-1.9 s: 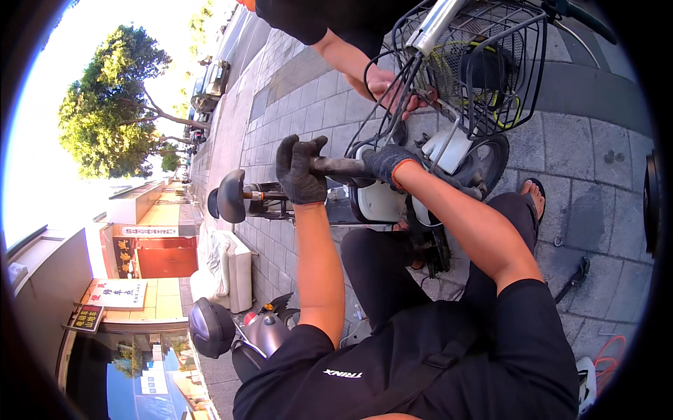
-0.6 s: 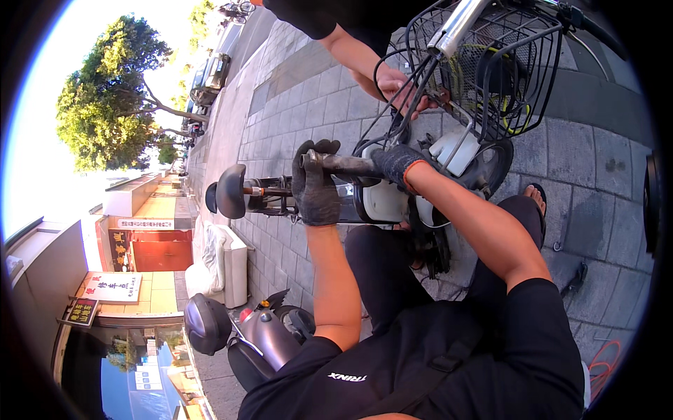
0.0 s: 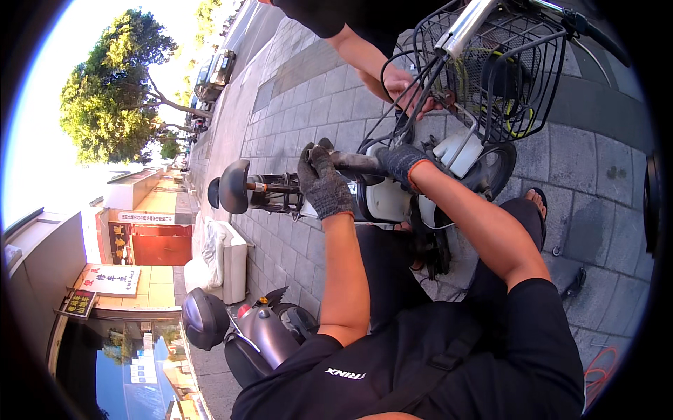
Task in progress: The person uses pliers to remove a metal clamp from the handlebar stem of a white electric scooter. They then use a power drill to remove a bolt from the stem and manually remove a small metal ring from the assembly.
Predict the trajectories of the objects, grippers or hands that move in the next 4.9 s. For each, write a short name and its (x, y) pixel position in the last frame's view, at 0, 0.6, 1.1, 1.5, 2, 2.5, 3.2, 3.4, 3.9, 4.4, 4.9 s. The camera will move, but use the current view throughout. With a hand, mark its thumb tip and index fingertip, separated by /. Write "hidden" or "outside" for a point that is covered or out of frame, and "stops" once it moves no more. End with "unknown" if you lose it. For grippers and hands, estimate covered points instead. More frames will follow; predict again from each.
left hand: (318, 147)/(315, 144) (330, 144)/(320, 147) (339, 159)/(327, 150) (332, 120)/(328, 128) (339, 140)/(326, 140) (341, 148)/(325, 147) (340, 149)/(326, 142) (348, 132)/(334, 136) (341, 150)/(326, 144) (350, 139)/(332, 136) (344, 143)/(327, 139)
right hand: (378, 156)/(391, 165) (386, 162)/(390, 167) (399, 169)/(399, 155) (401, 155)/(401, 152) (400, 155)/(402, 150) (390, 146)/(396, 162) (387, 156)/(393, 165) (398, 156)/(400, 160) (394, 164)/(393, 163) (393, 143)/(398, 162) (393, 152)/(398, 156)

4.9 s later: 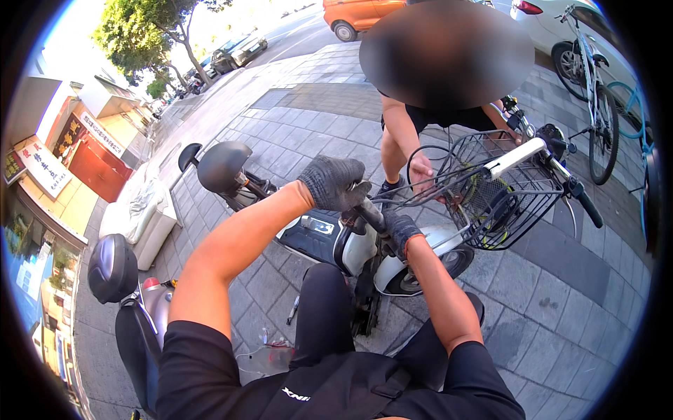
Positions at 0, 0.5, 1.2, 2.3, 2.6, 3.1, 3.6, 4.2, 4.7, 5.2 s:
metal headset ring nut: (355, 195) (349, 193) (341, 189) (345, 193) hidden hidden hidden hidden hidden hidden
left hand: (367, 192)/(354, 181) (357, 194)/(348, 188) (343, 205)/(357, 180) (347, 197)/(348, 182) (347, 182)/(339, 179) (352, 200)/(349, 185) (362, 185)/(338, 181) (354, 189)/(347, 182) (350, 197)/(347, 184) (361, 178)/(339, 186)

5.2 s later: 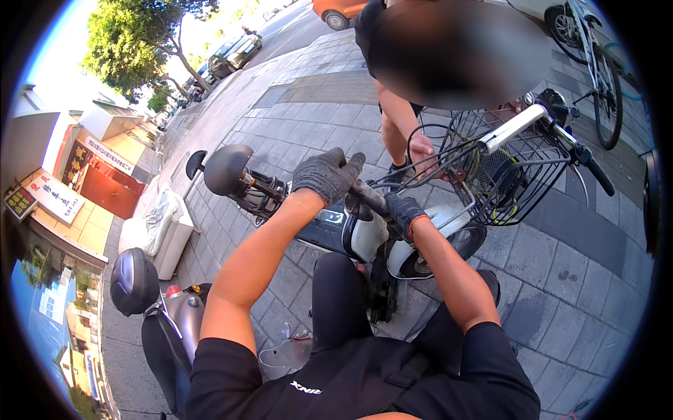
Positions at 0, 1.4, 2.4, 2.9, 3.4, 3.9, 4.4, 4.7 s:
left hand: (361, 160)/(340, 171) (360, 178)/(351, 169) (365, 163)/(348, 165) (355, 175)/(353, 170) (361, 160)/(350, 162) (348, 183)/(342, 162) (349, 183)/(334, 171) (347, 162)/(330, 176)
right hand: (388, 195)/(386, 212) (386, 206)/(385, 209) (391, 210)/(391, 206) (388, 198)/(384, 210) (381, 189)/(382, 200) stops

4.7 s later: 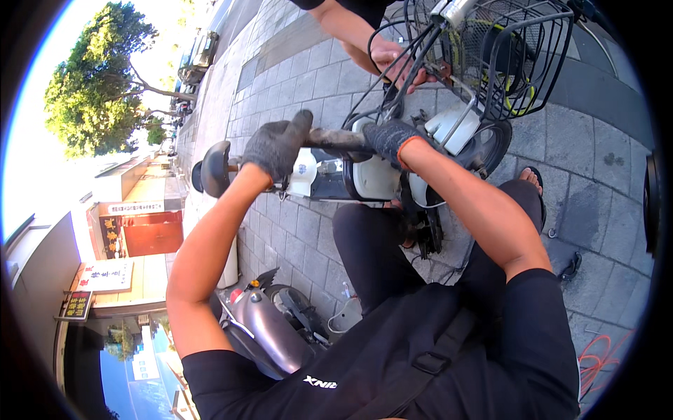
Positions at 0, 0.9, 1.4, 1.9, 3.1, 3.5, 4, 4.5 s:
left hand: (302, 117)/(298, 138) (302, 123)/(297, 146) (299, 147)/(288, 129) (298, 125)/(293, 142) (296, 127)/(286, 143) (305, 145)/(290, 131) (301, 135)/(293, 134) (298, 146)/(285, 136)

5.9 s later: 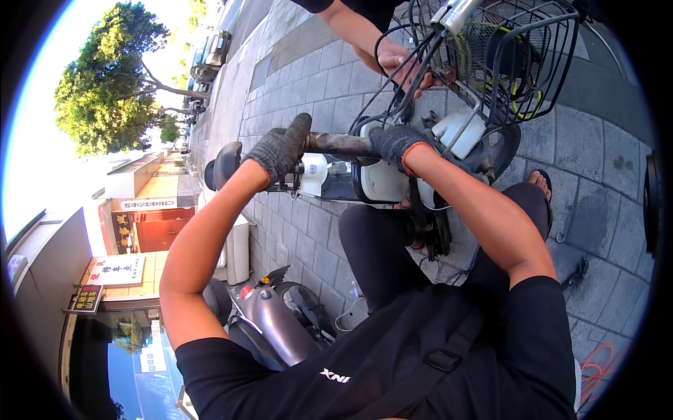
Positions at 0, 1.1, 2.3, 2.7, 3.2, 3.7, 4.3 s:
left hand: (301, 143)/(303, 128) (308, 152)/(296, 139) (308, 145)/(297, 138) (303, 126)/(292, 143) (294, 158)/(296, 129) (304, 137)/(299, 149) (314, 151)/(300, 134)

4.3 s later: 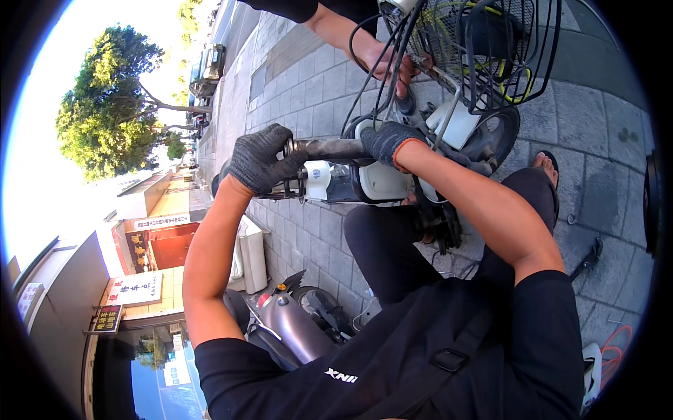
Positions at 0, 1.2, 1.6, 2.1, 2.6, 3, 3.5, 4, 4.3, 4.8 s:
left hand: (305, 156)/(291, 141) (300, 145)/(286, 155) (301, 151)/(287, 138) (291, 164)/(285, 147) (339, 185)/(343, 186) (425, 160)/(434, 145) (442, 132)/(441, 142) (447, 139)/(450, 142) stops
right hand: (363, 136)/(379, 141) (363, 134)/(379, 145) (361, 130)/(380, 143) (365, 129)/(383, 144) (370, 132)/(381, 141) (397, 138)/(392, 125) (311, 139)/(311, 111) (314, 146)/(314, 121) (312, 150)/(311, 120) (304, 143)/(300, 133)

